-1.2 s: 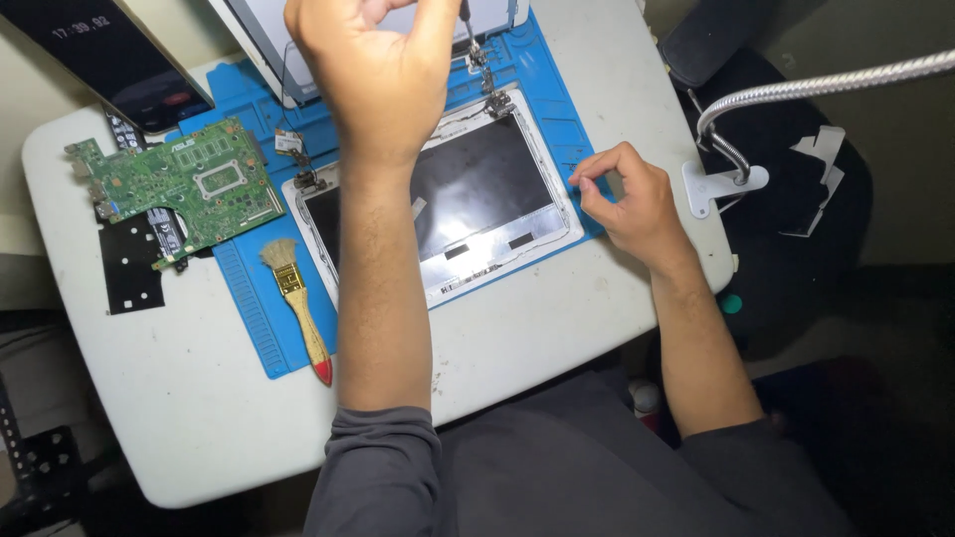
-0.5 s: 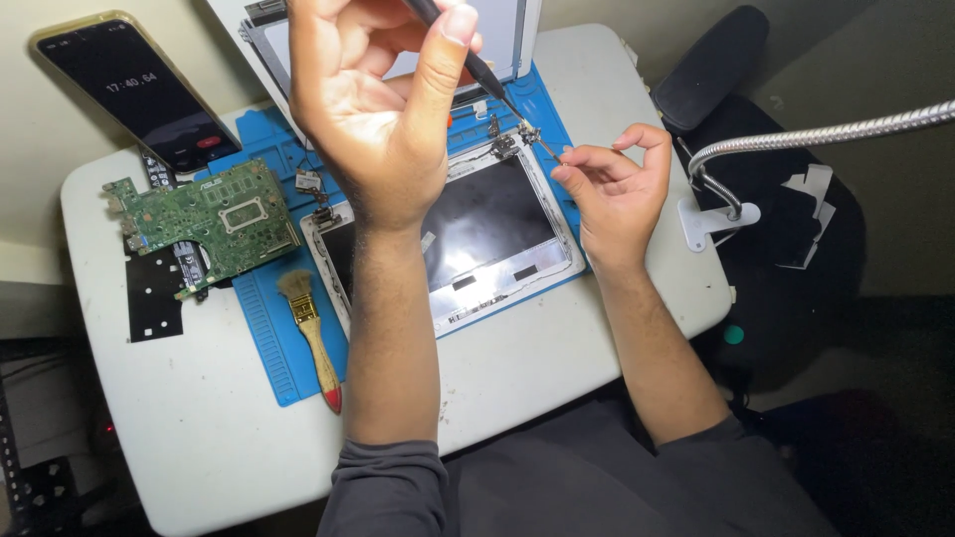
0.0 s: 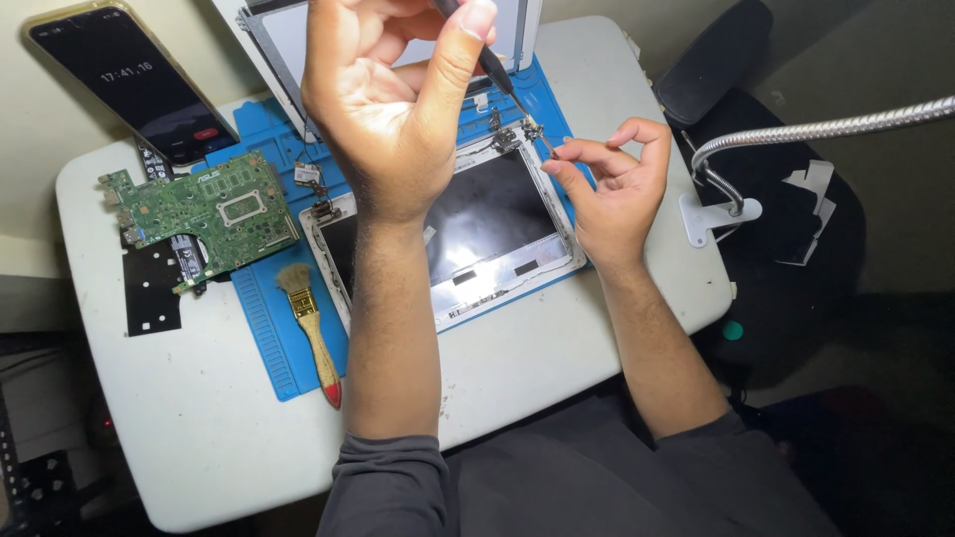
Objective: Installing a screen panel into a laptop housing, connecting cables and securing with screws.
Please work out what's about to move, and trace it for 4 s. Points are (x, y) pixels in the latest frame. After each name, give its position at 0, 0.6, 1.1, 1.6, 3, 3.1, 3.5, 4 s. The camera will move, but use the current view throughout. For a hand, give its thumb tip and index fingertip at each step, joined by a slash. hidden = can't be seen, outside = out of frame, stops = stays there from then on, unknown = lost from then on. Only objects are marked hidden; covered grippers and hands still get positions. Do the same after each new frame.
black precision screwdriver: (485, 57) (498, 44) (542, 48) (554, 51) (564, 60) (563, 60) (559, 64) (556, 64)
left hand: (477, 4)/outside (516, 50)/(468, 7) (556, 43)/(550, 24) (556, 65)/(570, 29) (552, 70)/(586, 41) (551, 70)/(586, 37) (570, 68)/(574, 36) (567, 63)/(575, 34)
right hand: (549, 158)/(614, 148) (547, 153)/(610, 145) (532, 130)/(570, 103) (525, 127)/(553, 107) (538, 114)/(531, 92) (539, 109)/(527, 103) (536, 98)/(547, 120) (532, 90)/(559, 104)

